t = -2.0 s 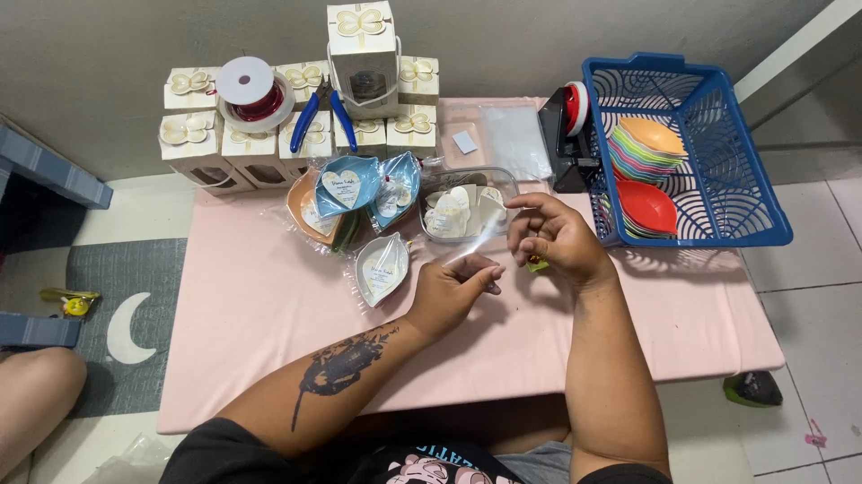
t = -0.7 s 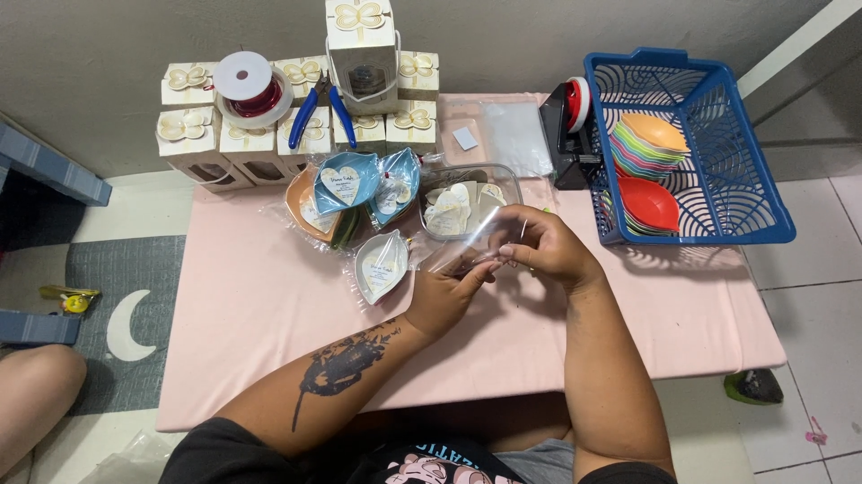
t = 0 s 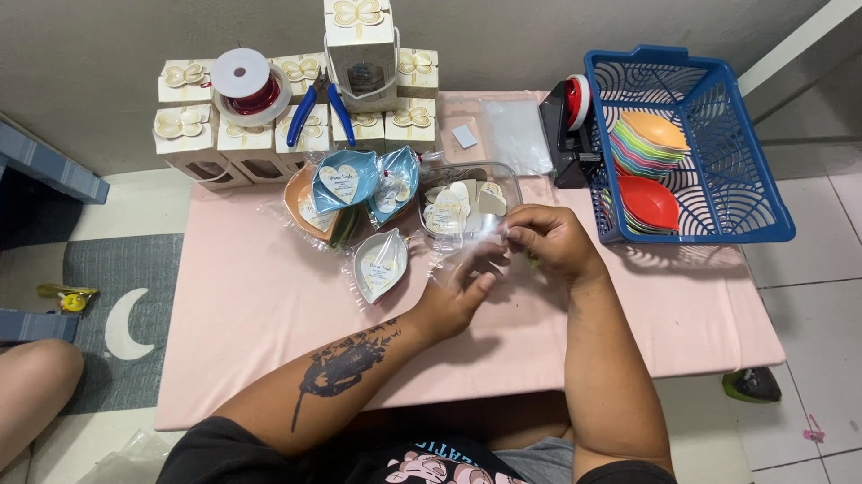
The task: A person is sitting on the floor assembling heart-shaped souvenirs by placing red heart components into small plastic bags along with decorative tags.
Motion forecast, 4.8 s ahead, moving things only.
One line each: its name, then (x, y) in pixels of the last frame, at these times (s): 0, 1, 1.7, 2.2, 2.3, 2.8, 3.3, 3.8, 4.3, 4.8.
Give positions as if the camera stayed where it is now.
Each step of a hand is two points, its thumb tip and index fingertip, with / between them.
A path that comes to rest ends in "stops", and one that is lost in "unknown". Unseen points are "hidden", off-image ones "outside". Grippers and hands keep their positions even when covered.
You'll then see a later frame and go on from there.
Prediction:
red leaf-shaped dish: (648, 203) (648, 203) (645, 200) (650, 197) (655, 192) (588, 234) (539, 257) (515, 249) (512, 251) (520, 249)
left hand: (496, 275)/(505, 250) (489, 257)/(492, 255) (494, 262)/(497, 264) (493, 262)/(496, 262) (493, 262)/(496, 262) (472, 244)/(482, 248) (485, 251)/(488, 247) (498, 256)/(496, 237) (505, 264)/(502, 239) (488, 253)/(490, 218)
right hand: (505, 230)/(499, 232) (523, 254)/(511, 217) (663, 207)/(678, 207) (680, 200)/(691, 197) (688, 195)/(695, 196) (616, 227)/(625, 230) (571, 247)/(578, 251) (547, 237)/(543, 225) (542, 232)/(537, 220) (552, 233)/(552, 221)

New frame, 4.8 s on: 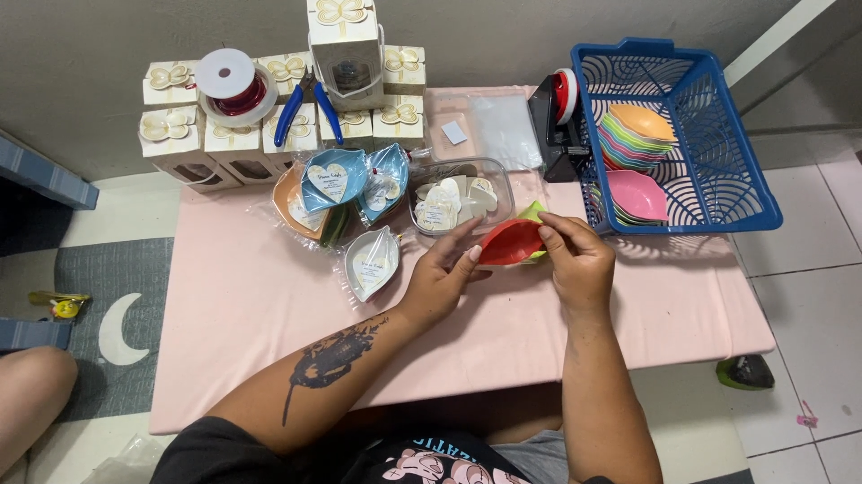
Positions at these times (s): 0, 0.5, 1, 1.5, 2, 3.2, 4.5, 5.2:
small clear plastic bag: (474, 250) (493, 247) (501, 247) (500, 248) (496, 250) (498, 256) (497, 277) (493, 293)
red leaf-shaped dish: (509, 243) (505, 243) (500, 246) (494, 248) (492, 250) (492, 257) (486, 290) (479, 303)
left hand: (477, 248)/(478, 213) (484, 251)/(481, 215) (467, 242)/(475, 218) (473, 245)/(478, 218) (472, 249)/(476, 225) (489, 258)/(486, 226) (472, 255)/(517, 260) (467, 268)/(517, 280)
right hand: (540, 227)/(540, 214) (549, 223)/(542, 217) (555, 227)/(547, 226) (544, 231)/(536, 231) (531, 239)/(530, 219) (542, 233)/(533, 236) (559, 192)/(537, 195) (476, 215)/(489, 194)

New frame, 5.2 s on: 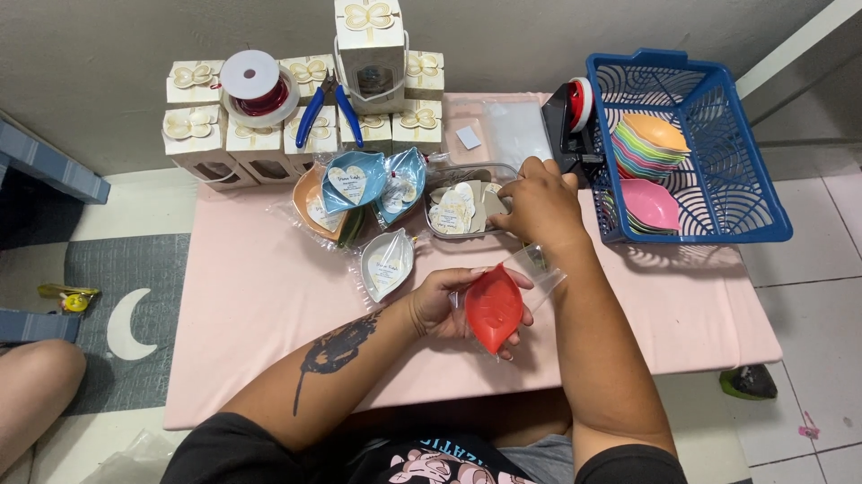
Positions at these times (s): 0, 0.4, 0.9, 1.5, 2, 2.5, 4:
small clear plastic bag: (506, 298) (509, 295) (501, 264) (505, 266) (505, 268) (506, 270) (508, 260)
red leaf-shaped dish: (493, 308) (496, 306) (493, 274) (496, 278) (497, 277) (500, 281) (505, 274)
white heart-shaped tag: hidden hidden (530, 190) (537, 210) (537, 217) (529, 224) (505, 273)
left hand: (481, 273)/(530, 286) (485, 271)/(532, 283) (476, 251)/(509, 232) (480, 248)/(513, 245) (485, 252)/(514, 243) (486, 251)/(518, 249) (499, 263)/(506, 233)
right hand: (489, 220)/(502, 200) (508, 200)/(510, 196) (553, 178)/(553, 160) (545, 186)/(551, 177) (535, 193)/(540, 187) (530, 202)/(534, 192) (520, 221)/(518, 197)

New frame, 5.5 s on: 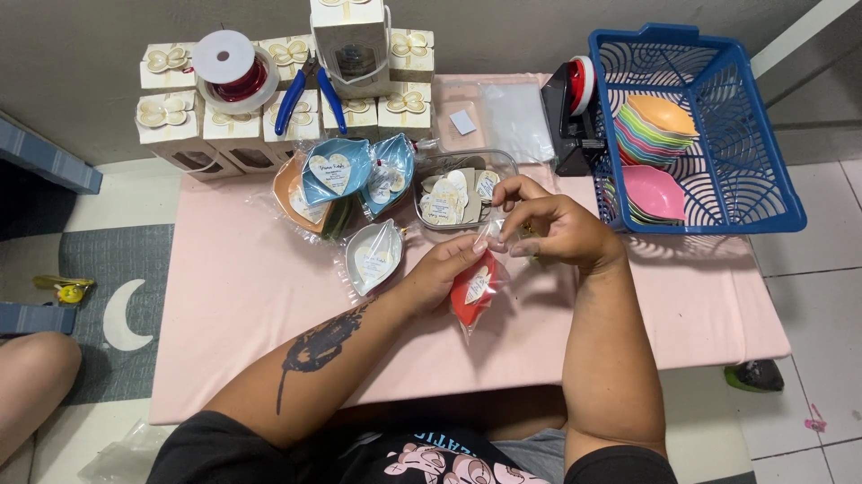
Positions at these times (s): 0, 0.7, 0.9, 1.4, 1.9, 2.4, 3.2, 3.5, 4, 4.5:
small clear plastic bag: (478, 277) (490, 269) (493, 270) (487, 272) (480, 270) (480, 269) (487, 246) (489, 242) (488, 244) (484, 249)
red leaf-shaped dish: (473, 286) (490, 273) (491, 272) (485, 276) (478, 273) (479, 271) (473, 251) stops
left hand: (483, 242)/(501, 248) (486, 261)/(516, 253) (483, 265)/(518, 248) (480, 258)/(512, 245) (476, 242)/(511, 232) (480, 249)/(511, 243) (479, 264)/(475, 220) stops
right hand: (508, 255)/(500, 240) (509, 238)/(510, 240) (509, 235)/(509, 237) (503, 237)/(502, 239) (498, 251)/(492, 238) (501, 238)/(501, 233) (519, 229)/(499, 222) (503, 220)/(498, 215) (491, 239)/(478, 205) (492, 233)/(487, 225)

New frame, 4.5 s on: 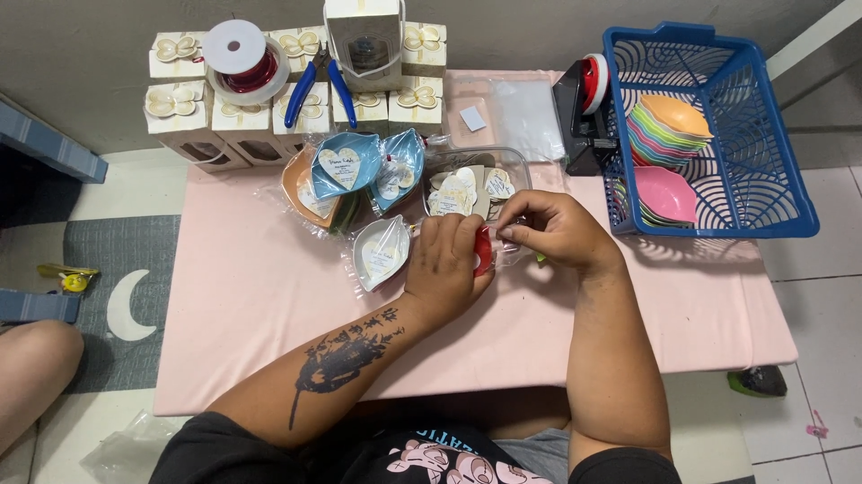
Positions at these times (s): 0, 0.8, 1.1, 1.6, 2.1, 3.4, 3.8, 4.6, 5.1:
small clear plastic bag: (492, 247) (488, 245) (485, 241) (485, 244) (487, 249) (492, 288) (483, 282) (482, 283) (474, 274)
red leaf-shaped dish: (481, 251) (476, 250) (474, 248) (476, 250) (480, 253) (491, 293) (481, 287) (481, 287) (470, 282)
white heart-shaped tag: hidden (474, 258) (472, 259) (473, 259) (478, 264) (492, 298) (480, 292) (478, 293) (470, 286)
left hand: (484, 263)/(478, 223) (487, 254)/(473, 225) (488, 254)/(472, 225) (486, 256)/(471, 223) (501, 262)/(479, 230) (515, 259)/(519, 271) (503, 259)/(502, 255) (501, 255)/(501, 256) (493, 234)/(499, 242)
right hand: (500, 231)/(495, 223) (505, 242)/(508, 241) (507, 242)/(512, 222) (496, 238)/(496, 227) (503, 235)/(507, 229) (508, 253)/(504, 248) (507, 242)/(495, 232) (501, 241)/(497, 237) (514, 258)/(505, 239)

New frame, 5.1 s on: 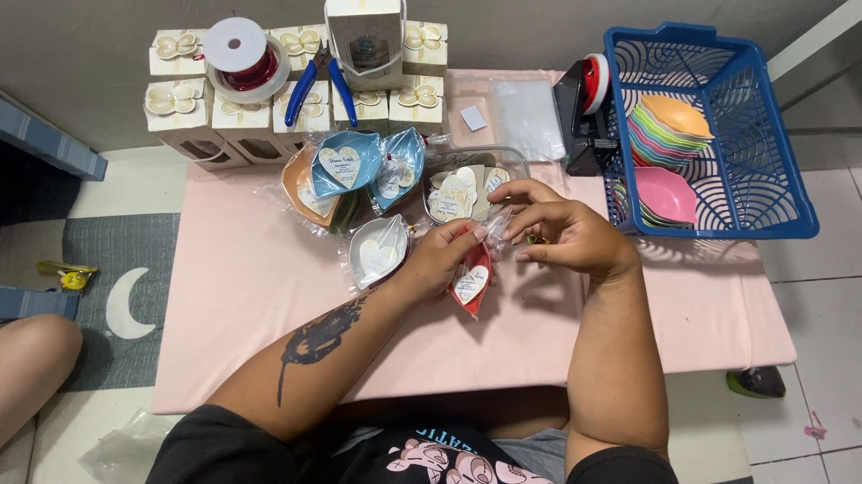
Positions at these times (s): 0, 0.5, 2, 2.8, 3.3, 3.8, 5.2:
small clear plastic bag: (474, 272) (471, 274) (473, 278) (473, 277) (480, 268) (488, 248) (485, 244)
red leaf-shaped dish: (470, 280) (470, 279) (471, 285) (472, 282) (478, 270) (485, 249) (481, 247)
left hand: (494, 232)/(499, 240) (492, 232)/(497, 238) (492, 242)/(496, 248) (485, 239)/(493, 250) (490, 251)/(485, 231) (487, 248)/(489, 236) (496, 254)/(488, 225)
right hand: (514, 256)/(506, 237) (498, 264)/(492, 248) (497, 250)/(508, 238) (495, 249)/(493, 239) (495, 243)/(493, 237) (502, 240)/(503, 233) (503, 232)/(503, 226)

